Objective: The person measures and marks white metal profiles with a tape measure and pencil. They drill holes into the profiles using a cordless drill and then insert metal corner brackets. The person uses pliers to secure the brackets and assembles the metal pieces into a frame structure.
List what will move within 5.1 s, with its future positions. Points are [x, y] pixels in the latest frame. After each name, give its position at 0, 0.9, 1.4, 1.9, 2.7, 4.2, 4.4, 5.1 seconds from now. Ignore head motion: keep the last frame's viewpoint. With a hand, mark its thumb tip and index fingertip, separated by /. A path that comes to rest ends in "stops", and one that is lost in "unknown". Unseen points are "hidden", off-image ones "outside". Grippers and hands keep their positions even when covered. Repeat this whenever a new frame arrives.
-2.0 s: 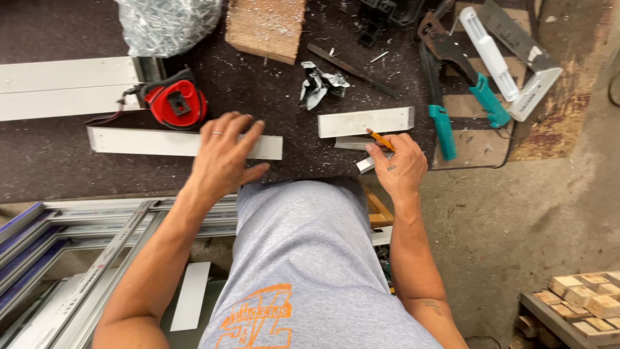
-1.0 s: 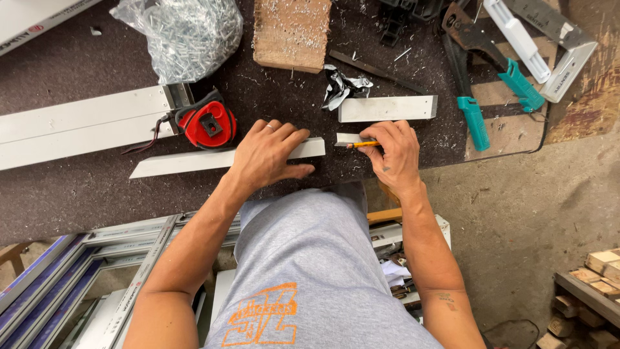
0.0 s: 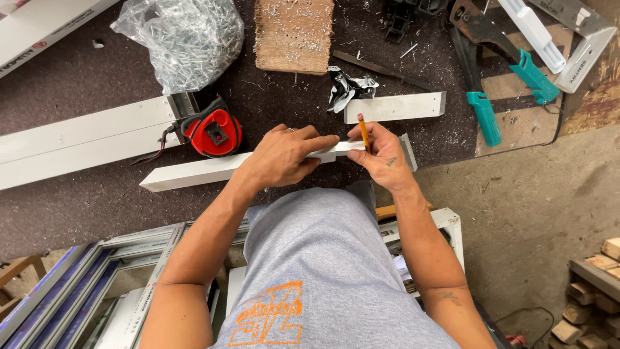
white metal tube profile: [237, 167] [242, 168] [243, 168] [246, 166] [247, 164] [218, 171] stops
yellow pencil: [364, 134] [372, 124] [374, 125] [376, 127] [392, 129] [335, 182] [330, 186] [404, 165]
red tape measure: [213, 132] [213, 132] [213, 132] [213, 132] [213, 132] [286, 219] [284, 222] [204, 186]
left hand: [317, 163]/[337, 140] [317, 165]/[336, 139] [321, 164]/[339, 137] [323, 159]/[340, 140] [325, 154]/[333, 137] [289, 250]/[289, 174] [285, 252]/[290, 180] [216, 204]/[215, 161]
right hand: [347, 152]/[350, 137] [352, 144]/[352, 138] [354, 142]/[356, 137] [360, 138]/[361, 136] [375, 134]/[381, 129] [316, 215]/[315, 189] [309, 219]/[313, 201] [420, 157]/[374, 166]

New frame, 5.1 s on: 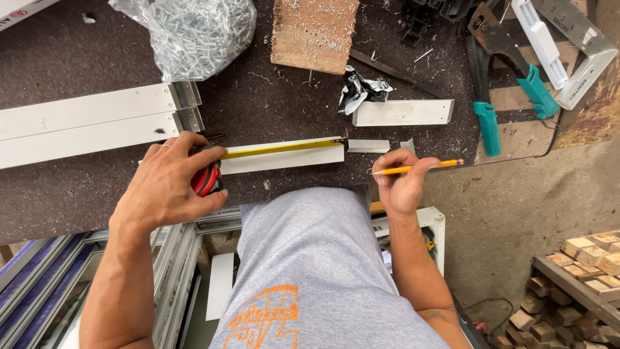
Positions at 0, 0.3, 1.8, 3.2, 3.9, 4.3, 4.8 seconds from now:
white metal tube profile: [247, 160] [247, 160] [247, 160] [247, 160] [232, 178] [216, 168] [212, 160]
yellow pencil: [417, 168] [379, 178] [358, 176] [413, 55] [372, 80] stops
red tape measure: [205, 176] [204, 174] [208, 176] [219, 105] stops
orange cordless drill: hidden hidden hidden outside outside [577, 149] [409, 222]
left hand: [221, 197]/[221, 151] [219, 194]/[219, 150] [223, 196]/[223, 152] [291, 142]/[270, 107] [322, 168]/[303, 143] [339, 158]/[318, 131] [338, 147]/[322, 135]
right hand: [433, 161]/[385, 167] [348, 165]/[352, 159] [330, 158]/[334, 156] [404, 77]/[417, 70] outside [530, 179]/[562, 135] [421, 238]/[437, 210]

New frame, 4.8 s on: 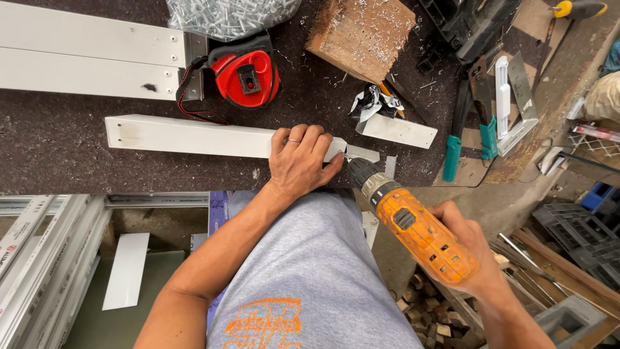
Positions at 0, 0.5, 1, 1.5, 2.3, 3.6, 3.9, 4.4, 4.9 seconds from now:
right hand: [412, 247]/[428, 221] [418, 241]/[429, 215] [424, 241]/[434, 213] [428, 240]/[433, 205] [422, 246]/[421, 205] stops

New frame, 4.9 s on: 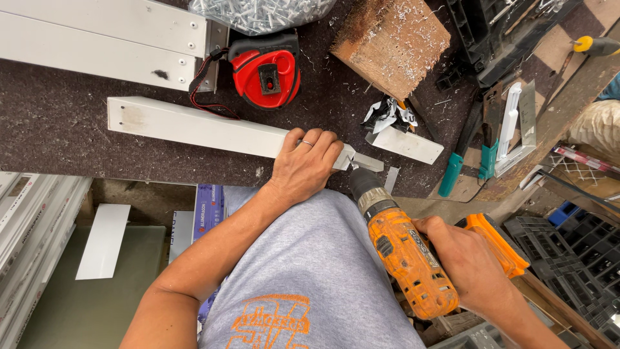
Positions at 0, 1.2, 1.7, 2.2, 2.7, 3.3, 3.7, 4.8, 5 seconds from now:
orange cordless drill: [410, 256] [415, 252] [408, 257] [403, 256] [401, 253] [419, 236] [418, 238] [420, 292] [413, 291]
right hand: [411, 263]/[416, 228] [418, 261]/[424, 227] [412, 268]/[416, 233] [411, 270]/[411, 229] [408, 266]/[408, 226] [417, 253]/[421, 220] [421, 248]/[430, 220] [407, 252]/[418, 211] [408, 245]/[414, 211]

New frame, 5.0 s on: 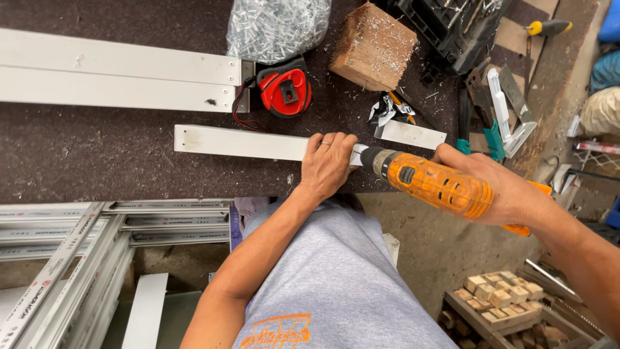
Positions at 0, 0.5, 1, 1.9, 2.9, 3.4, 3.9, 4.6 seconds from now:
white metal tube profile: [269, 145] [265, 143] [270, 157] [271, 155] [201, 149] [222, 132] [215, 156] [227, 138]
orange cordless drill: [436, 182] [426, 177] [516, 127] [506, 9] stops
dark metal file: [417, 110] [417, 110] [417, 110] [414, 88] [386, 225] [387, 207] [415, 142] [443, 79]
left hand: [353, 157]/[352, 137] [354, 163]/[352, 135] [358, 182]/[352, 155] [281, 170]/[287, 142] [190, 191]/[214, 142] [215, 170]/[239, 129] [205, 167]/[226, 149] [272, 134]/[211, 156]
right hand: [436, 204]/[433, 174] [428, 189]/[424, 157] [499, 152]/[525, 104] [422, 102]/[430, 96] [401, 232]/[401, 231] [401, 221]/[399, 217] [451, 160]/[449, 153] [375, 156]/[385, 141]

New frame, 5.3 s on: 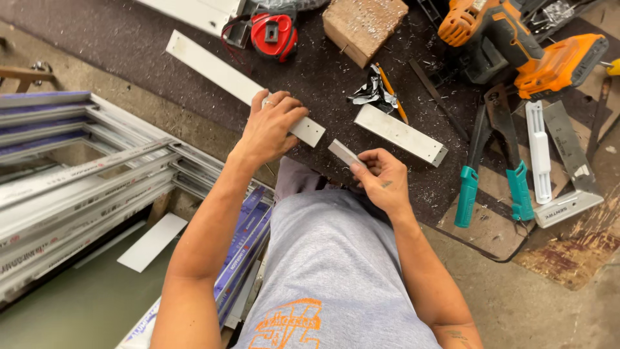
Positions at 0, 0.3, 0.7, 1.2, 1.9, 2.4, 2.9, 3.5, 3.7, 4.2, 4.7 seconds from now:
white metal tube profile: [245, 89] [249, 94] [246, 98] [266, 108] [286, 125] [358, 91] [350, 54] [344, 44] stops
metal corner bracket: [347, 155] [333, 136] [327, 131] [339, 123] [383, 81] hidden hidden outside outside outside outside
left hand: [294, 141]/[307, 112] [295, 145]/[306, 116] [302, 146]/[308, 114] [318, 155]/[326, 126] [351, 155]/[351, 116] [399, 84]/[441, 24] [360, 45]/[377, 8] outside outside outside outside
right hand: [354, 163]/[358, 158] [350, 157]/[352, 152] [355, 164]/[357, 158] [370, 148]/[368, 147] [407, 129]/[400, 125] [475, 28]/[485, 36] outside [324, 68]/[354, 21] [326, 69]/[354, 18] [327, 71]/[352, 17] [326, 71]/[348, 20]

